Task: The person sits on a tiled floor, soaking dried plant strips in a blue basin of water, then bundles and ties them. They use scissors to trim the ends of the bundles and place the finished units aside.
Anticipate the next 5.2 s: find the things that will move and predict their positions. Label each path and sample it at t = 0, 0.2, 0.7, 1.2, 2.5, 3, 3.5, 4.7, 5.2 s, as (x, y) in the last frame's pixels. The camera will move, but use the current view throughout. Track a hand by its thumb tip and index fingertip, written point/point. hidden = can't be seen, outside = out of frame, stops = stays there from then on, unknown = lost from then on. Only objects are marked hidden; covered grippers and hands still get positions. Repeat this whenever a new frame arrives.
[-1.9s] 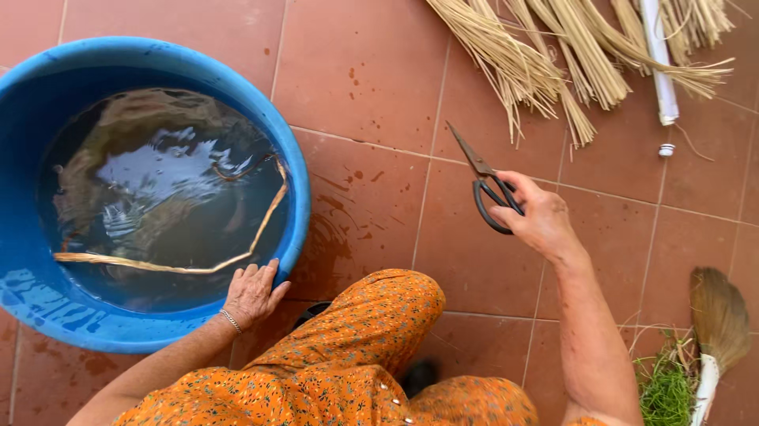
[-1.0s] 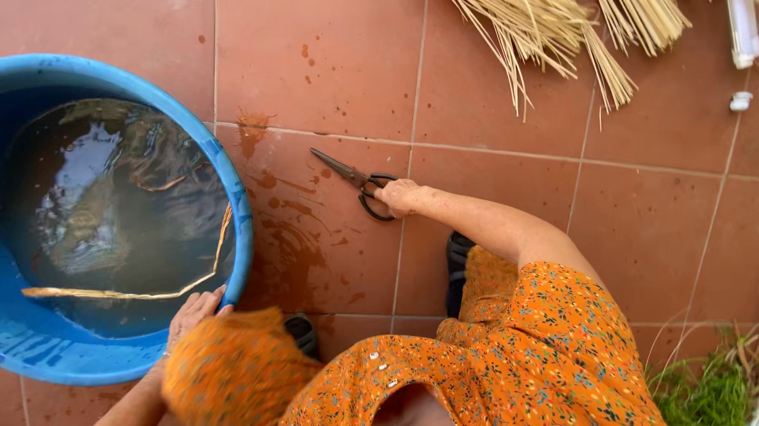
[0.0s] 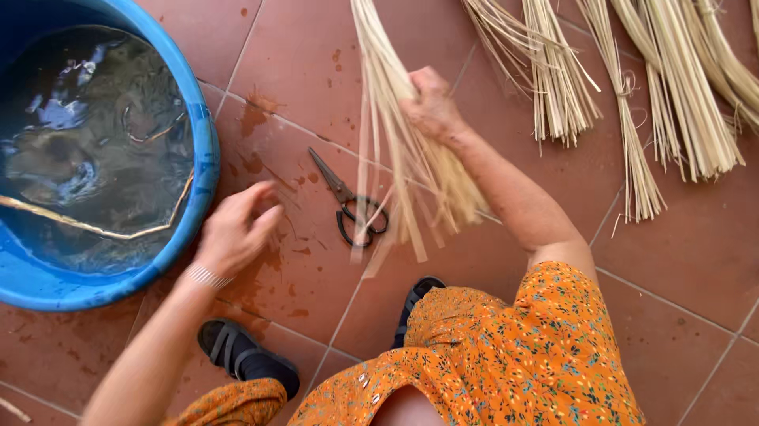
long tied bundle of dried strips: (391, 83) (385, 117) (329, 101) (278, 82) (330, 116) (302, 111) (295, 104) (203, 119) (117, 71)
pair of tied dried strip bundles: (543, 65) (543, 65) (543, 65) (548, 29) (612, 166) (609, 198) (727, 402) (715, 317) (715, 317)
left hand: (273, 213)/(265, 187) (359, 140)/(342, 128) (368, 163)/(363, 153) (311, 136)/(305, 128) (331, 160)/(322, 149) (318, 152)/(303, 138) (283, 126)/(297, 134) (219, 37)/(237, 57) unknown
right hand: (398, 91)/(399, 78) (373, 121)/(377, 108) (472, 45)/outside (525, 47)/(538, 31) (605, 201)/(669, 171) (595, 247)/(615, 250) (648, 391)/(667, 415) (503, 142)/(505, 126) (478, 117)/(484, 96)

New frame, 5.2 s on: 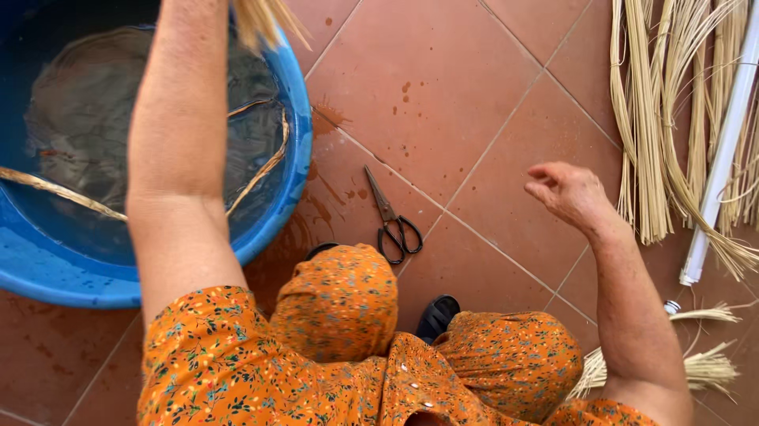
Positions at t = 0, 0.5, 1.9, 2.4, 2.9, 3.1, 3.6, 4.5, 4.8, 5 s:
long tied bundle of dried strips: (304, 111) (291, 87) (408, 117) (380, 156) (333, 196) (338, 202) (336, 230) (379, 175) (375, 170) (364, 173)
right hand: (530, 187)/(534, 171) (465, 138)/(467, 126) outside outside unknown

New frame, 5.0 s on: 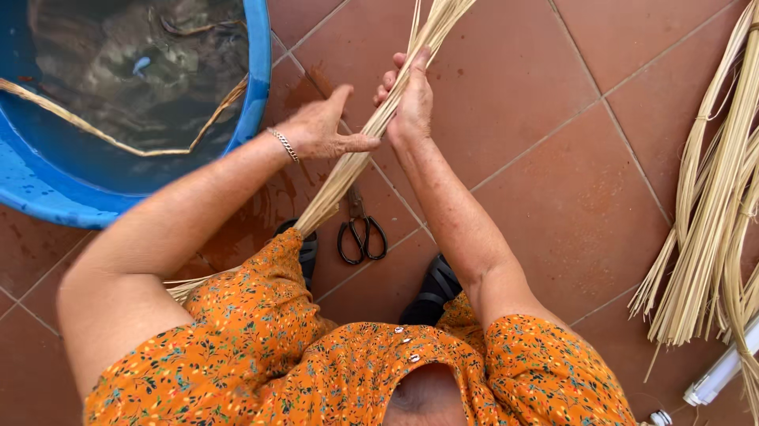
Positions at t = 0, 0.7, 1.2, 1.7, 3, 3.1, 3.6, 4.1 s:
black-handled scissors: (358, 214) (381, 211) (407, 225) (430, 142) (422, 122) (421, 117) (418, 108) (471, 142)
long tied bundle of dried strips: (350, 168) (335, 143) (373, 156) (378, 164) (372, 174) (371, 174) (373, 174) (362, 165)
left hand: (385, 139)/(356, 79) (337, 156)/(336, 147) (367, 174)/(370, 160) (373, 182)/(371, 162) (361, 196)/(362, 178) (362, 197)/(362, 179) (361, 199)/(361, 178) (352, 183)/(357, 186)
right hand: (433, 43)/(394, 55) (377, 235)/(390, 221) (408, 238)/(415, 218) (484, 157)/(423, 140) (459, 116)/(416, 131) (458, 108)/(415, 126) (447, 99)/(410, 112) (482, 153)/(469, 137)

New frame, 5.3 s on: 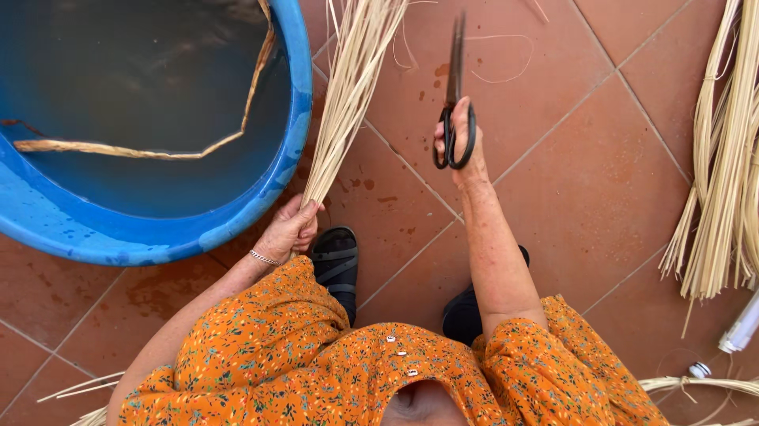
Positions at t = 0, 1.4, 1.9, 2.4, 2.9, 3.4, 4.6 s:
black-handled scissors: (453, 104) (436, 96) (471, 81) (422, 96) (449, 74) outside (580, 107)
long tied bundle of dried strips: (320, 183) (315, 192) (315, 190) (319, 188) (317, 188) (317, 205) (292, 163)
left hand: (313, 203)/(321, 211) (298, 210)/(306, 231) (301, 209)/(309, 227) (309, 206)/(317, 220) (306, 208)/(311, 222) (292, 232)/(296, 241) (275, 176)/(278, 206)
right hand: (464, 99)/(444, 102) (420, 108)/(436, 82) (456, 95)/(464, 68) (459, 101)/(399, 88) (458, 78)/(428, 71) outside (559, 118)/(582, 97)

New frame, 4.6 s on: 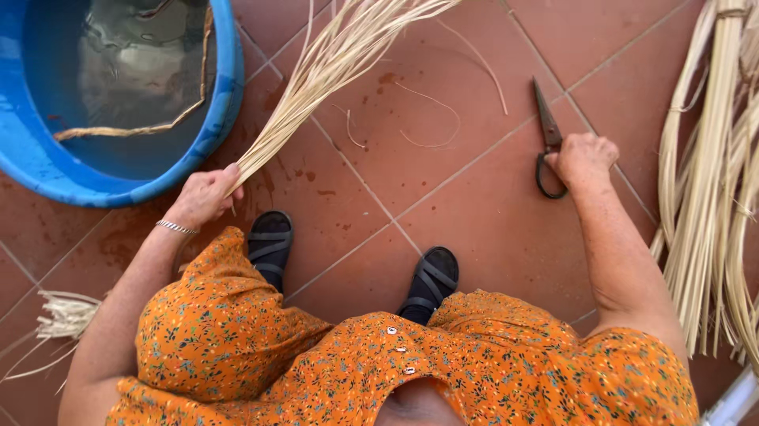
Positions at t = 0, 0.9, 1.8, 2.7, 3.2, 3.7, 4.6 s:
black-handled scissors: (551, 140) (560, 139) (560, 139) (560, 139) (557, 144) (561, 150) (546, 156)
long tied bundle of dried strips: (255, 160) (281, 193) (267, 198) (330, 184) (306, 169) (312, 172) (320, 172)
left hand: (235, 168)/(237, 198) (260, 227)/(252, 232) (217, 268)/(203, 257) (384, 138)/(377, 143) (335, 99)/(339, 138) (352, 111)/(350, 135) (366, 118)/(361, 133)
right hand: (535, 149)/(562, 131) (348, 63)/(355, 54) (360, 55)/(352, 81) (390, 124)/(389, 95) (533, 171)/(558, 148) (544, 189)/(562, 164) (534, 172)/(561, 146)

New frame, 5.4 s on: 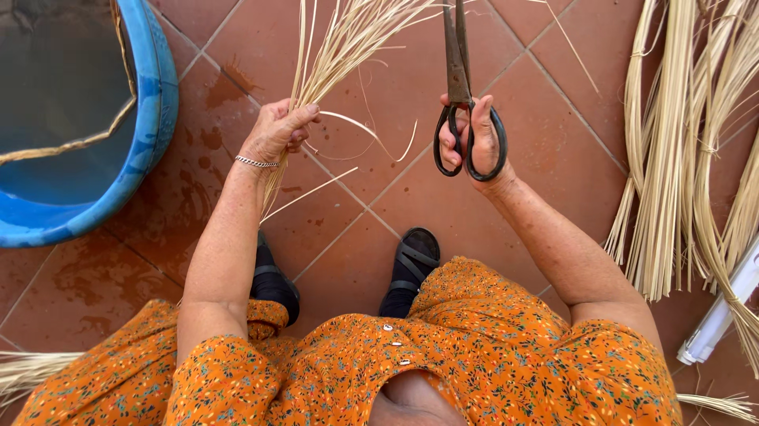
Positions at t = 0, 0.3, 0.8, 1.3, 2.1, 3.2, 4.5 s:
black-handled scissors: (460, 99) (474, 87) (484, 86) (478, 86) (516, 42) (488, 5) (417, 60)
long tied bundle of dried strips: (279, 166) (283, 166) (280, 163) (276, 164) (272, 172) (228, 182) (224, 207)
left hand: (315, 108)/(313, 119) (316, 112)/(314, 125) (304, 100)/(309, 123) (297, 99)/(302, 124) (299, 113)/(303, 139) (250, 184)/(250, 190) outside
right hand: (490, 101)/(442, 103) (490, 95)/(454, 85) (499, 91)/(462, 87) (499, 86)/(461, 82) (533, 37)/(487, 50) (495, 12)/(480, 17) (410, 84)/(425, 66)

